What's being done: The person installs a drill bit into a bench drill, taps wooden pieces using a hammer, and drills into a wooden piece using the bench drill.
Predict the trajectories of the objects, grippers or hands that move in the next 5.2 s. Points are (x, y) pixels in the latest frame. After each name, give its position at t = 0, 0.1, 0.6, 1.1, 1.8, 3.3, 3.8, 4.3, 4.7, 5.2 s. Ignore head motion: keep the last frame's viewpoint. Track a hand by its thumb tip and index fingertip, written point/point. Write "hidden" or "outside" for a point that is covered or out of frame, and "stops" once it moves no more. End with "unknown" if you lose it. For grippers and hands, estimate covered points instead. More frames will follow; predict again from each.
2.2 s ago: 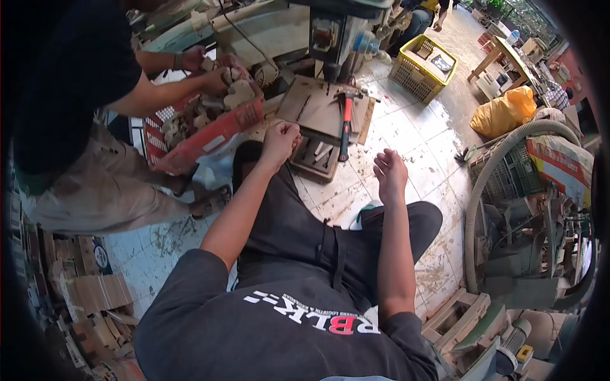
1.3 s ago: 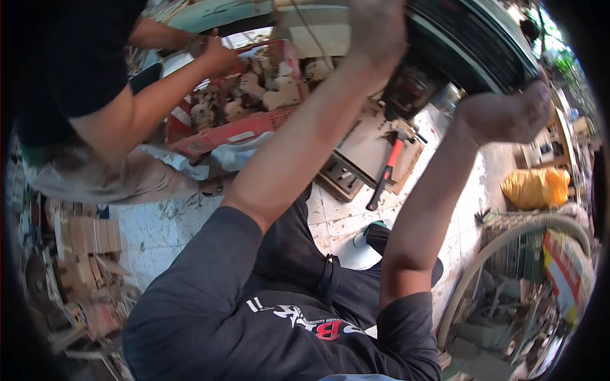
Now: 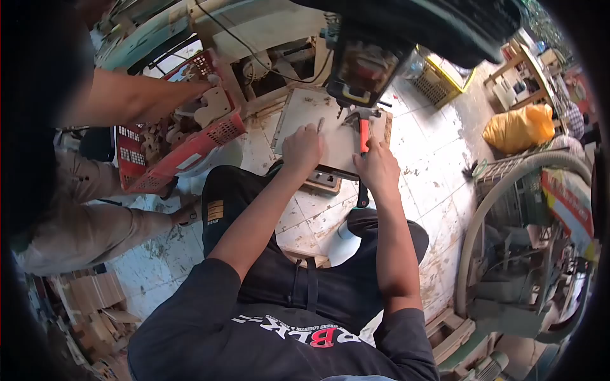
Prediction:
claw hammer with red and black handle: (364, 148) (365, 149) (379, 143) (401, 154) (373, 154) stops
long dark drill bit: (320, 127) (318, 128) (330, 156) (335, 155) (342, 153) (349, 156) (344, 160) stops
chuck key on a cord: hidden hidden hidden hidden hidden hidden (392, 104) (393, 91) (447, 136) (410, 119)
bunch of wooden sticks: hidden (359, 139) (359, 139) (362, 122) (340, 147) (349, 145) (337, 150) stops
left hand: (322, 137)/(312, 135) (319, 137)/(311, 136) (324, 165)/(326, 160) (374, 142)/(350, 126) (322, 160)/(317, 144) (343, 166)/(342, 159) (338, 130)/(335, 124) (332, 122)/(332, 124) (342, 138)/(343, 140) (360, 137)/(356, 132)
right hand: (358, 158)/(370, 146) (359, 159)/(370, 148) (374, 145)/(384, 143) (396, 151)/(404, 148) (368, 157)/(376, 146) (360, 160)/(360, 153) (388, 114)/(387, 111) (398, 79)/(402, 78) (449, 138)/(449, 135) (420, 112)/(415, 111)

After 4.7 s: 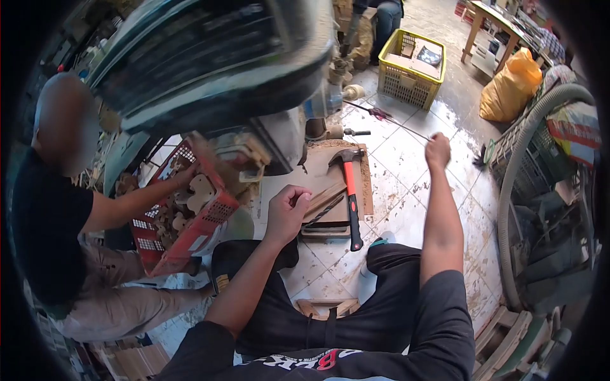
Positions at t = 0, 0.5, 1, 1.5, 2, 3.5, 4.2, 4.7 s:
chuck key on a cord: (432, 140) (371, 147) (332, 159) (326, 160) (323, 169) (324, 165) (324, 168) hidden
left hand: (307, 195)/(309, 196) (319, 190)/(316, 185) (291, 161)/(286, 139) (296, 172)/(293, 149) (164, 205)/(168, 206) (138, 153)/(139, 151) (284, 159)/(288, 142) (301, 167)/(297, 139)
right hand: (435, 141)/(434, 138) (378, 135)/(374, 136) (347, 153)/(338, 155) (336, 156)/(327, 154) (333, 162)/(323, 163) (340, 157)/(331, 157) (323, 164)/(322, 165) (313, 160)/(313, 155)

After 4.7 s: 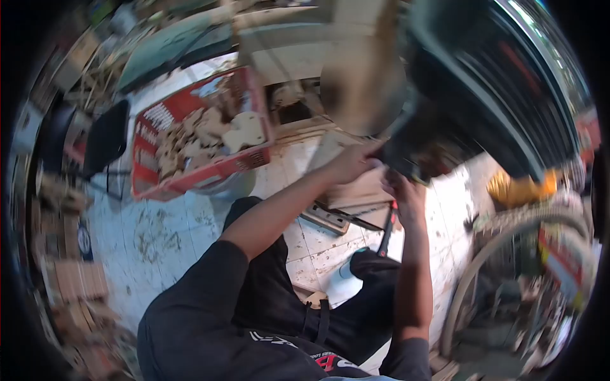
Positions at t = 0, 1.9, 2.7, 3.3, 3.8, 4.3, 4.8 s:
long dark drill bit: (367, 211) (367, 211) (367, 211) (379, 203) (360, 188) (366, 179) (365, 183)
short drill bit: hidden hidden (362, 177) (365, 204) (345, 172) hidden hidden
left hand: (378, 166)/(388, 140) (377, 167)/(379, 161) (363, 182)/(361, 180) (367, 213)/(360, 212) (344, 177)/(340, 171) (368, 179)/(366, 173) (374, 175)/(373, 171)
right hand: (399, 169)/(396, 163) (395, 179)/(392, 171) (391, 184)/(395, 179) (394, 192)/(397, 189) (368, 173)/(365, 173) (375, 168)/(371, 170) (380, 169)/(396, 151)

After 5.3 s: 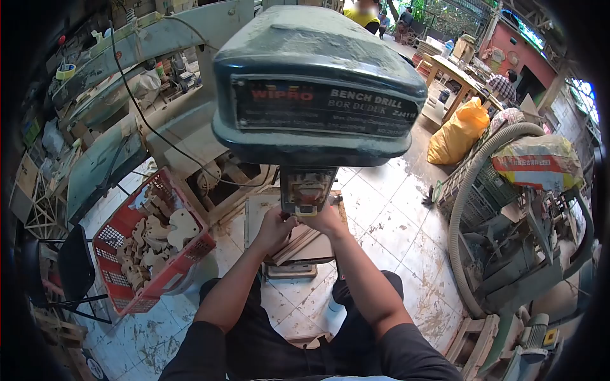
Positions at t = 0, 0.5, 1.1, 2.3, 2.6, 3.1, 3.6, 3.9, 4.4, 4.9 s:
left hand: (296, 217)/(298, 214) (297, 220)/(298, 215) (296, 218)/(299, 213) (295, 219)/(294, 215) (295, 219)/(294, 211) (289, 224)/(291, 210) (285, 223)/(287, 219) (287, 219)/(290, 215) (292, 216)/(294, 212) (296, 208)/(299, 203)
right hand: (290, 208)/(293, 189) (292, 208)/(294, 198) (284, 202)/(294, 200) (293, 207)/(296, 204) (290, 204)/(292, 194) (294, 201)/(296, 185) (292, 201)/(296, 184) (295, 200)/(300, 183) (282, 199)/(295, 177) (284, 202)/(299, 180)

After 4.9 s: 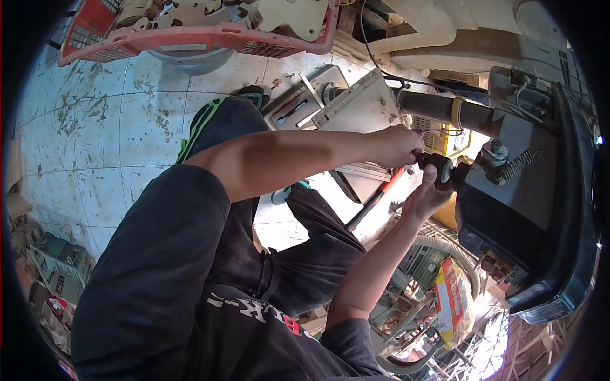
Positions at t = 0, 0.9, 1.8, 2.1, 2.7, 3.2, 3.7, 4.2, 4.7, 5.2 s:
short drill bit: (415, 154) hidden hidden hidden hidden hidden hidden hidden (409, 167) (409, 167)
chuck key on a cord: (397, 167) (397, 167) (397, 167) (397, 167) (397, 167) (397, 167) (397, 167) (397, 167) (398, 167) (427, 186)
left hand: (410, 161)/(414, 158) (410, 161)/(412, 158) (410, 156)/(416, 157) (415, 162)/(409, 163) (411, 156)/(414, 145) (404, 149)/(406, 139) (416, 153)/(425, 134) (405, 154)/(405, 139) (402, 151)/(400, 147) (430, 155)/(428, 136)
right hand: (430, 165)/(445, 159) (435, 169)/(456, 163) (430, 172)/(436, 164) (409, 161)/(420, 155) (432, 185)/(458, 173) (436, 181)/(455, 172) (434, 164)/(450, 159) (423, 148)/(423, 147) (396, 172)/(396, 166) (425, 184)/(423, 179)

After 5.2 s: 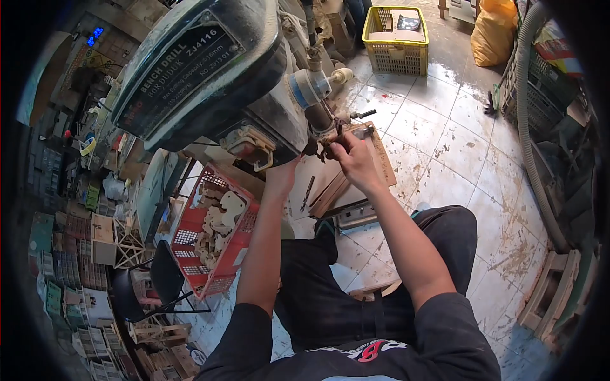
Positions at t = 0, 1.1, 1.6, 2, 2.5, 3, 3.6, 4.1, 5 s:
long dark drill bit: (307, 193) (307, 193) (308, 188) (309, 185) (310, 180) (357, 213) (401, 180) (398, 179) (390, 177)
chuck key on a cord: (329, 146) (327, 134) (327, 126) (359, 118) hidden hidden hidden hidden hidden
bunch of wooden sticks: (330, 194) (330, 194) (330, 194) (330, 194) (330, 194) (336, 188) (340, 189) (338, 179) (357, 197)
left hand: (297, 148)/(296, 142) (310, 137)/(312, 132) (315, 139)/(312, 133) (310, 172)/(303, 166) (312, 183)/(309, 180) (313, 199)/(315, 198) (337, 205)/(331, 198) (332, 197)/(321, 186) (343, 221)/(336, 209)
right hand: (335, 143)/(333, 143) (323, 137)/(327, 135) (323, 133)/(325, 147) (355, 123)/(352, 125) (355, 102)/(354, 103) (361, 210)/(358, 200) (388, 188)/(392, 187) (375, 198)/(384, 184) (366, 192)/(367, 176)

